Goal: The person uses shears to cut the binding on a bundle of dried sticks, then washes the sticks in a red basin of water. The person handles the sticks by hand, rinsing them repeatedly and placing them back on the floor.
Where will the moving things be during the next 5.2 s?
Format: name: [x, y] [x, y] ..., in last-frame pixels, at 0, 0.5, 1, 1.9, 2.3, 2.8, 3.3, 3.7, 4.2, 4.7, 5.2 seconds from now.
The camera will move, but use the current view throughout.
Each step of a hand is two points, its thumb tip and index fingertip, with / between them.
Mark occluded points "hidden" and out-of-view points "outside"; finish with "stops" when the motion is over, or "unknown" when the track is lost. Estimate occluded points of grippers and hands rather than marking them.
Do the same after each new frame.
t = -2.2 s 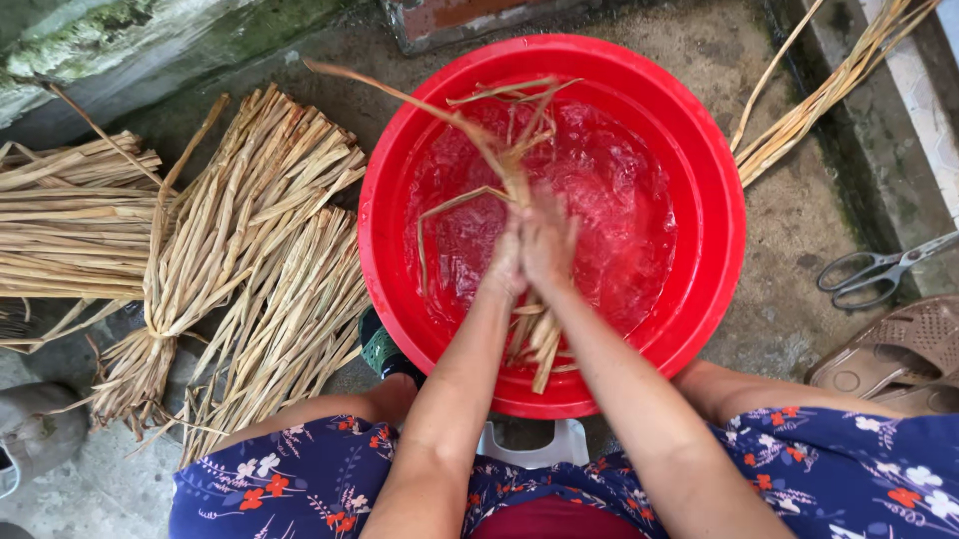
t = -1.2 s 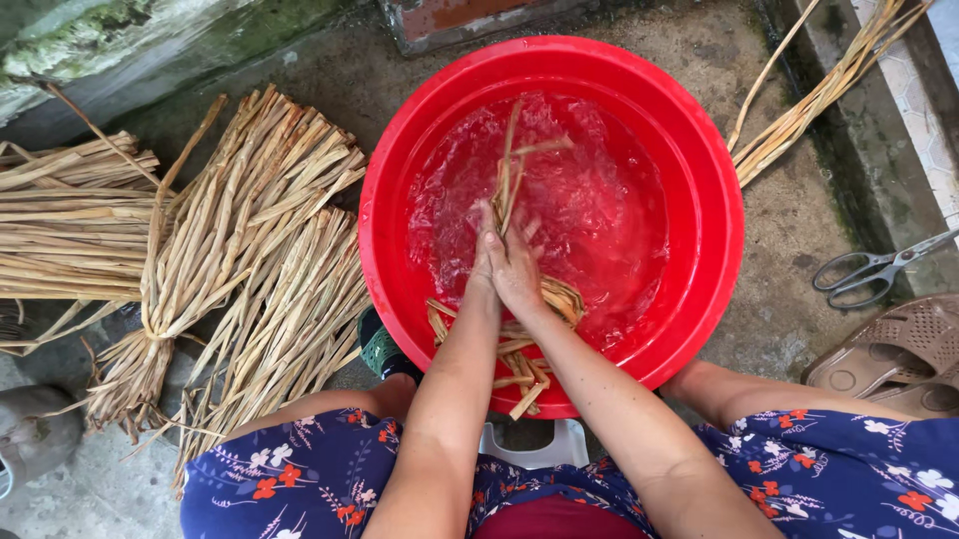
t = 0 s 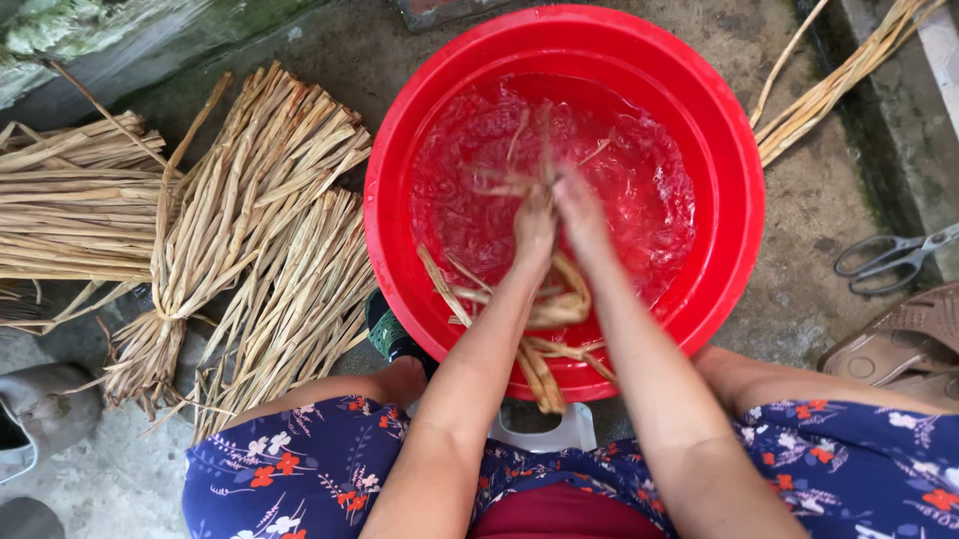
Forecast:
bunch of dried stalks: [551, 292] [526, 150] [521, 163] [525, 155] [527, 169] [522, 182] [528, 175] [525, 166] [528, 162] [540, 166] [543, 175]
left hand: [540, 162]/[561, 178] [502, 140]/[476, 125] [540, 222]/[533, 218] [530, 181]/[550, 188] [528, 220]/[528, 221] [536, 273]/[536, 267] [542, 267]/[543, 256] [525, 261]/[523, 263] [506, 220]/[507, 224] [542, 295]/[546, 298] [553, 273]/[543, 271]
right hand: [547, 168]/[555, 140] [627, 162]/[625, 166] [554, 204]/[563, 198] [529, 200]/[527, 191] [565, 222]/[568, 221] [547, 274]/[555, 267] [527, 240]/[538, 231] [541, 247]/[550, 254] [568, 290]/[594, 300] [553, 260]/[553, 254] [555, 283]/[554, 274]

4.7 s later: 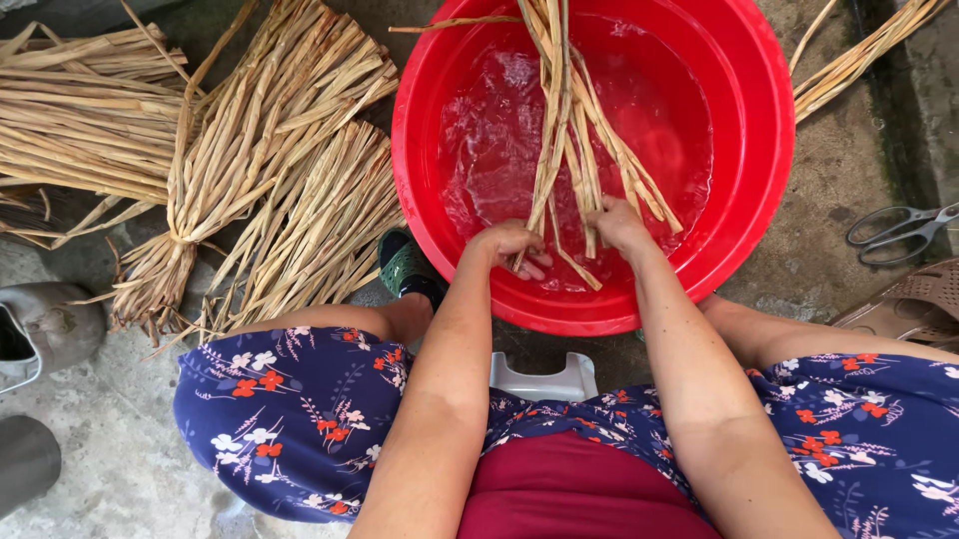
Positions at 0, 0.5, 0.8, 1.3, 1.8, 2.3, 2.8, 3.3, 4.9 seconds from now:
bunch of dried stalks: [566, 112] [568, 122] [567, 140] [545, 97] [555, 114] [576, 102] [598, 127] [599, 71] [570, 47]
left hand: [557, 244]/[559, 250] [570, 222]/[558, 223] [580, 263]/[574, 262] [553, 188]/[545, 191] [582, 182]/[571, 190] [579, 221]/[565, 231] [621, 255]/[601, 247] [508, 146]/[502, 134] [567, 127]/[587, 131]
right hand: [571, 210]/[571, 206] [571, 233]/[570, 226] [600, 268]/[593, 260] [616, 161]/[630, 140] [566, 172]/[568, 170] [580, 169]/[595, 175] [600, 158]/[597, 154] [696, 135]/[679, 147] [553, 175]/[578, 118]

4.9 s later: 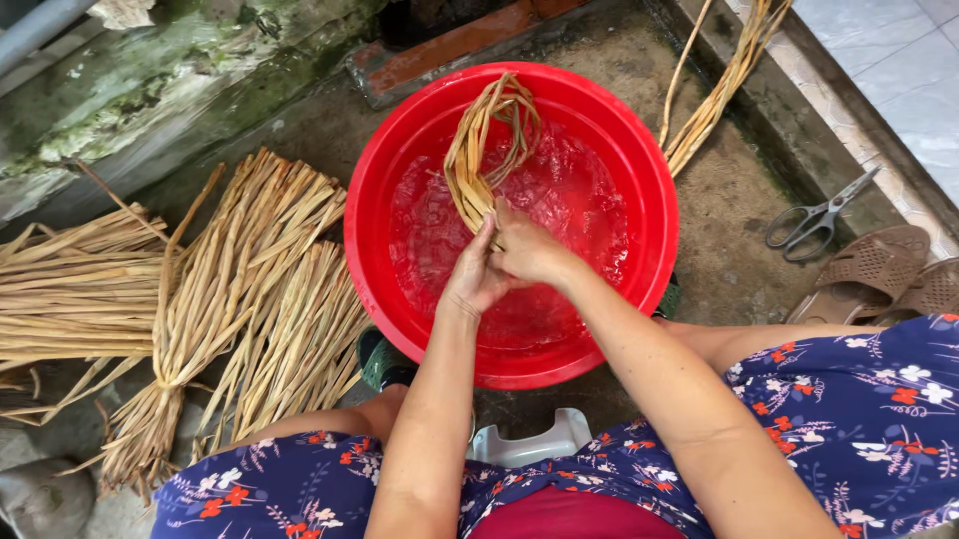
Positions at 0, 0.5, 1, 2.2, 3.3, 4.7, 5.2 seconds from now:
bunch of dried stalks: [472, 157] hidden hidden hidden [696, 121] stops
bunch of dried stalks: hidden hidden hidden hidden [298, 318] [462, 227] [457, 212]
left hand: [488, 215]/[510, 213] [498, 209]/[509, 200] [489, 228]/[497, 221] [265, 353]/[233, 332] [295, 365]/[266, 347] [463, 284]/[444, 288] [414, 216]/[404, 221]

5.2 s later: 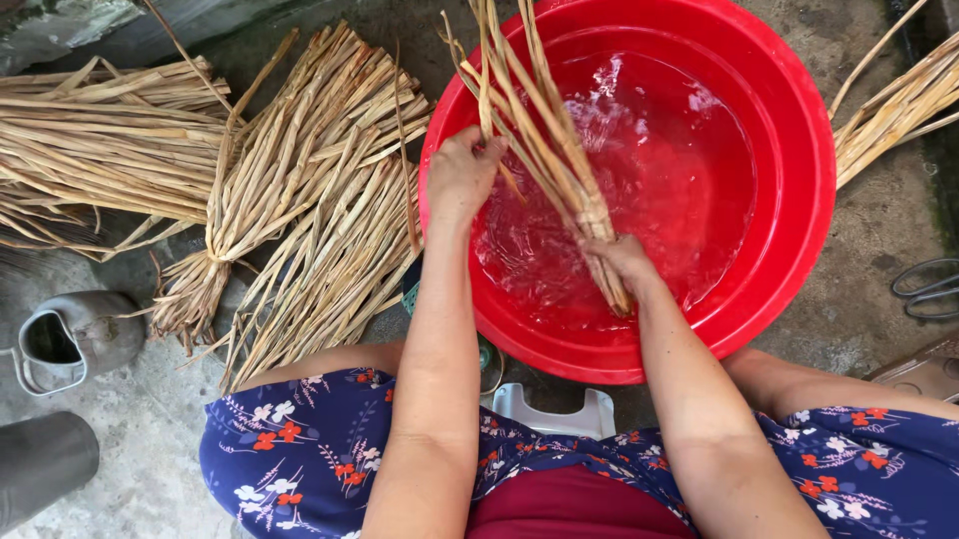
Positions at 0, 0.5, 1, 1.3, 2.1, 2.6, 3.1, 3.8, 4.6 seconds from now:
bunch of dried stalks: [551, 150] [545, 157] [592, 150] [617, 157] [601, 181] [573, 174] [564, 167] [589, 145] [573, 140]
single thin dried stalk: [405, 150] [405, 150] [399, 164] [341, 159] [499, 158] hidden hidden hidden hidden
left hand: [510, 150]/[494, 150] [494, 146]/[497, 125] [432, 224]/[424, 215] [381, 188]/[371, 171] [573, 208]/[587, 203] [561, 191]/[587, 197] [566, 198]/[585, 204] [631, 260]/[622, 236] [574, 170]/[607, 183]
right hand: [567, 236]/[576, 243] [537, 255]/[538, 245] [577, 258]/[580, 250] [597, 217]/[603, 210] [568, 196]/[579, 184] [561, 204]/[575, 182] [558, 211]/[567, 184] [579, 200]/[595, 184] [578, 194]/[582, 175]

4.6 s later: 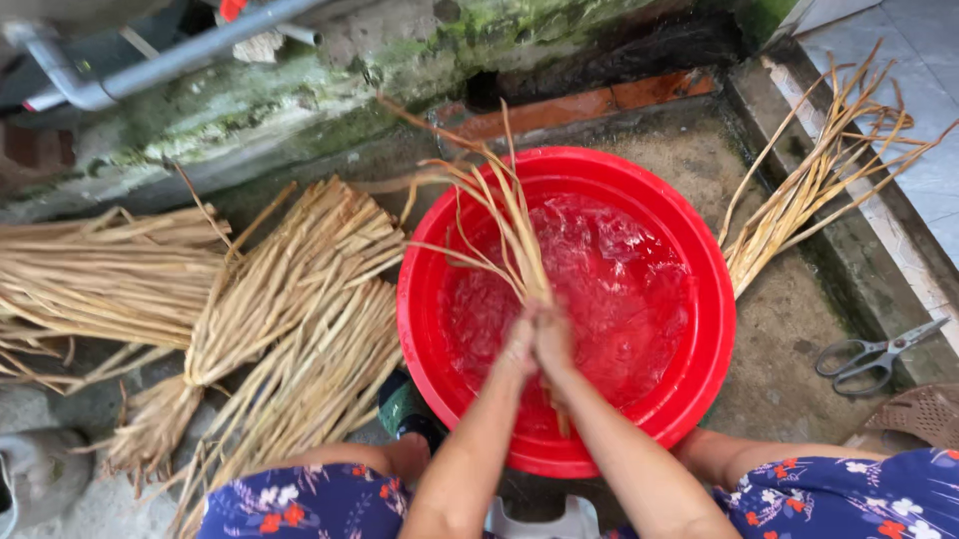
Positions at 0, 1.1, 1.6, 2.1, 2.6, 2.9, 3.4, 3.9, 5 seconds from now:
bunch of dried stalks: [527, 262] [549, 282] [548, 291] [527, 289] [552, 302] [591, 340] [547, 344] [523, 367] [563, 366]
left hand: [530, 286]/[561, 296] [576, 345]/[564, 337] [533, 296]/[568, 309] [513, 287]/[551, 298] [580, 325]/[576, 321] [624, 406]/[615, 399] [540, 298]/[571, 304] [551, 303]/[569, 303] [603, 275]/[601, 288]
right hand: [536, 306]/[538, 290] [560, 288]/[572, 282] [522, 300]/[525, 302] [524, 297]/[520, 297] [569, 282]/[576, 283] [563, 321]/[563, 325] [543, 289]/[544, 282] [533, 302]/[542, 282] [606, 261]/[595, 257]

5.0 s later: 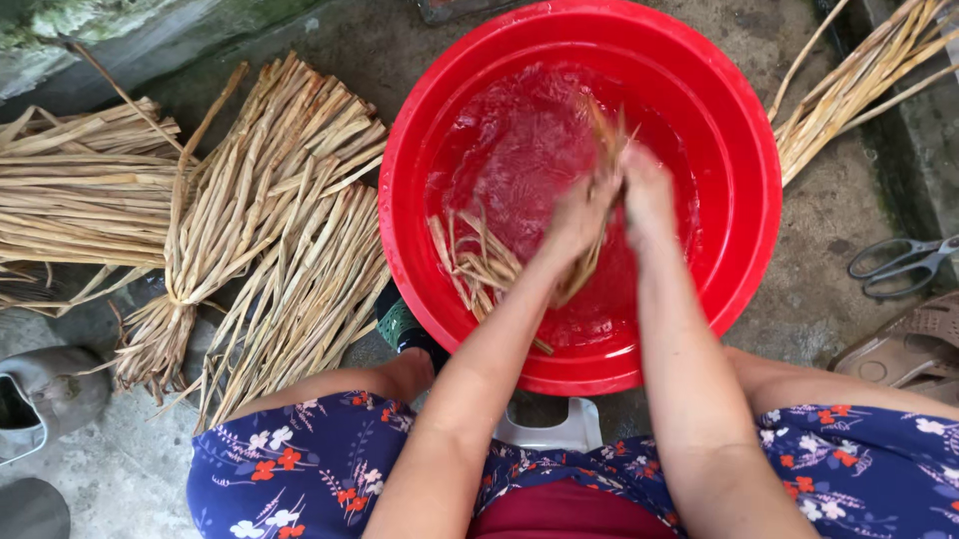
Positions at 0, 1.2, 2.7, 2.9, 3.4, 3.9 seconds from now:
bunch of dried stalks: [569, 269] [534, 153] [585, 194] [577, 191] stops
left hand: [622, 164]/[617, 179] [518, 197]/[548, 189] [587, 273]/[584, 275] [597, 259]/[591, 266] [562, 270]/[570, 263] [575, 260]/[576, 249]
right hand: [627, 146]/[612, 141] [499, 208]/[514, 184] [592, 249]/[587, 237] [591, 246]/[590, 234] [605, 230]/[607, 217] [599, 241]/[595, 230]

